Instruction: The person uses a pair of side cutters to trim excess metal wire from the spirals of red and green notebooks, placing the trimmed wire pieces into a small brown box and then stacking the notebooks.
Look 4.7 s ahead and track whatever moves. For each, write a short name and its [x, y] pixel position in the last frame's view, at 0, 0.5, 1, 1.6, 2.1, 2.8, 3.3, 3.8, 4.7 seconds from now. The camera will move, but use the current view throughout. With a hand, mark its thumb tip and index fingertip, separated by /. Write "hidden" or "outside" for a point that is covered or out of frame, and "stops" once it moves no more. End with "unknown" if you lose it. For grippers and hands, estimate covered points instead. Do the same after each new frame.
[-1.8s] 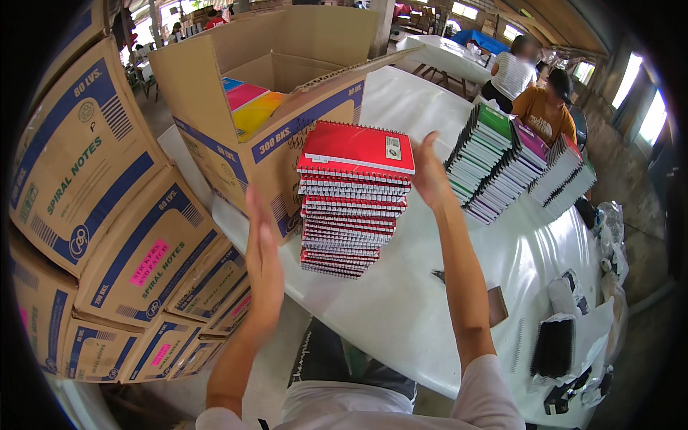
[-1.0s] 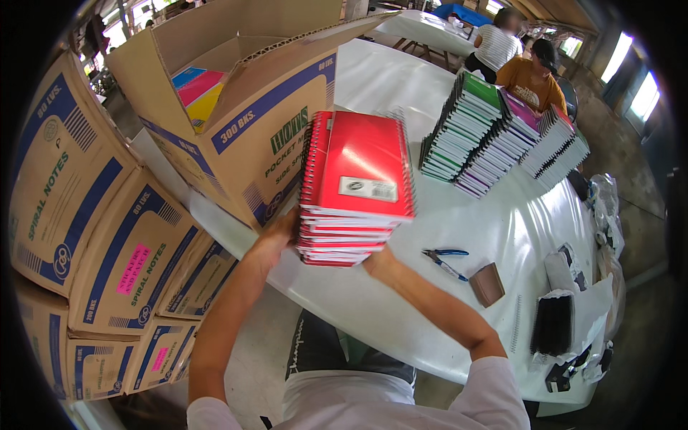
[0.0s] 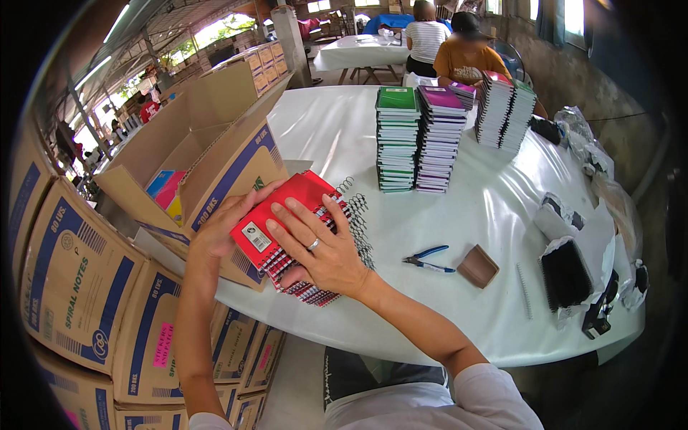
stack of red spiral notebooks: [301, 239] [312, 252] [313, 254] [301, 250] [302, 251] [301, 249] [302, 248] [304, 248] [306, 255]
blue-handled side cutters: [426, 260] [419, 258] [417, 282] [349, 250] [351, 254] [349, 261] [354, 257] stops
left hand: [246, 183]/[283, 185] [336, 225]/[339, 168] [339, 225]/[340, 199] [343, 211]/[384, 188] [341, 214]/[382, 190] [342, 215]/[384, 199] [348, 217]/[385, 203] [347, 221]/[383, 207] [346, 235]/[360, 229]
right hand: [279, 285]/[270, 223] [427, 272]/[427, 252] [409, 289]/[413, 277] [364, 215]/[320, 260] [363, 221]/[324, 263] [366, 232]/[318, 273] [370, 227]/[326, 268] [371, 232]/[326, 271] [367, 243]/[337, 284]

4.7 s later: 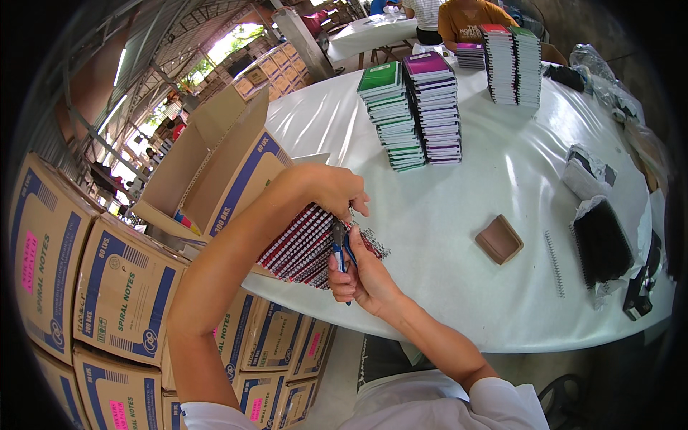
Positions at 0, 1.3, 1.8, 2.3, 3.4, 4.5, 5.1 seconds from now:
stack of red spiral notebooks: [302, 245] [316, 218] stops
blue-handled side cutters: [342, 247] [345, 259] [349, 261] [351, 262] [351, 267] [352, 268] [358, 271]
left hand: [341, 221]/[361, 214] [343, 232]/[353, 225] [341, 225]/[352, 226] [344, 230]/[347, 232] [349, 239]/[346, 233] [352, 238]/[349, 233] [353, 235]/[355, 232]
right hand: [361, 227]/[332, 269] [364, 241]/[334, 279] [369, 242]/[335, 278] [369, 243]/[341, 280] [369, 248]/[337, 284] [370, 249]/[343, 285] [375, 250]/[345, 284]

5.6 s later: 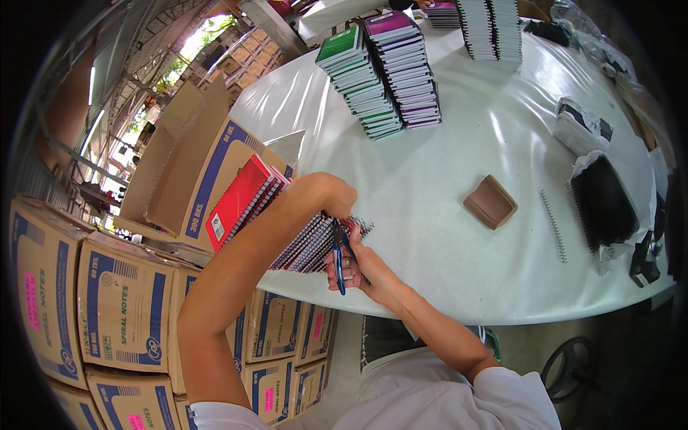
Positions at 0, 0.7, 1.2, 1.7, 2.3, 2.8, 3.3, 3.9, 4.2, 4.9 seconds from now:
blue-handled side cutters: [341, 248] [348, 249] [347, 257] [349, 257] [350, 257] [353, 256] [355, 260] [358, 261] stops
left hand: [333, 214]/[333, 210] [346, 221]/[354, 213] [352, 229]/[357, 219] [352, 230]/[353, 220] [351, 230]/[353, 220] [353, 231]/[356, 220] [353, 232]/[360, 221] [353, 229]/[364, 225] [355, 233]/[371, 226] [356, 229]/[365, 222]
right hand: [356, 222]/[333, 264] [361, 227]/[339, 266] [362, 232]/[341, 271] [363, 234]/[338, 271] [363, 233]/[342, 270] [366, 235]/[344, 270] [369, 237]/[348, 272] [371, 239]/[349, 273] [371, 238]/[351, 272] [374, 233]/[357, 268]

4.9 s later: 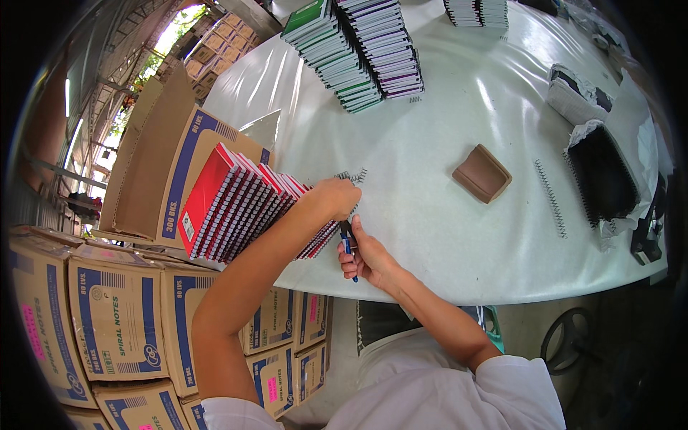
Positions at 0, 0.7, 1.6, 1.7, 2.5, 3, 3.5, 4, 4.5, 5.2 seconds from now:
blue-handled side cutters: [347, 239] [350, 244] [348, 237] [349, 237] [352, 234] [371, 225] [437, 193] stops
bunch of spiral wire clippings: [354, 177] [354, 177] [354, 177] [354, 177] [354, 177] [354, 177] [340, 182] [378, 206] [380, 199] [374, 216]
left hand: [339, 209]/[349, 201] [342, 207]/[349, 202] [342, 202]/[347, 192] [341, 203]/[346, 193] [347, 203]/[351, 192] [349, 202]/[356, 190] [377, 233]/[379, 198] [390, 249]/[356, 222] [393, 224]/[360, 196] [344, 195]/[347, 181]
right hand: [358, 213]/[343, 251] [363, 217]/[342, 256] [359, 210]/[342, 250] [358, 211]/[342, 250] [364, 207]/[347, 243] [376, 200]/[371, 239] [349, 172]/[346, 157] [379, 157]/[374, 151] [381, 184]/[376, 169] [374, 239]/[363, 198]

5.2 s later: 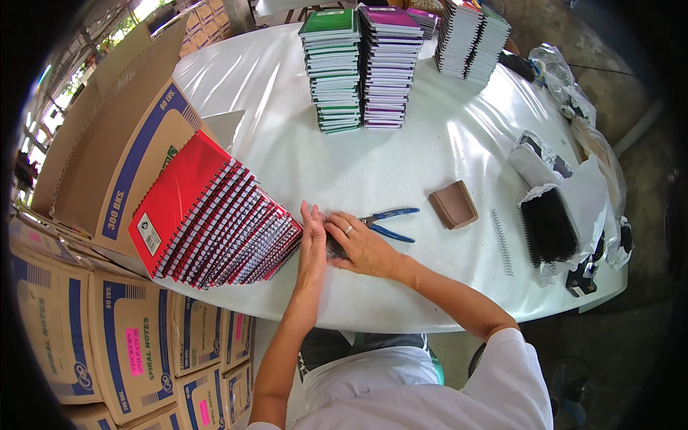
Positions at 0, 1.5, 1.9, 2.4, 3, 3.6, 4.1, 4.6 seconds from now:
stack of red spiral notebooks: [215, 220] [215, 220] [215, 220] [226, 201] [230, 193] [234, 191] [236, 191] [242, 187]
left hand: [311, 218]/[308, 202] [537, 125]/[524, 97] [348, 293]/[337, 282] [281, 264]/[239, 255] [278, 252]/[250, 256] [273, 259]/[245, 240] [290, 257]/[225, 257] [292, 252]/[231, 256]
right hand: [330, 267]/[326, 224] [566, 134]/[562, 127] [407, 242]/[401, 216] [357, 239]/[348, 211] [305, 231]/[293, 213] [308, 240]/[298, 193] [284, 178]/[289, 197] [286, 179]/[292, 198]

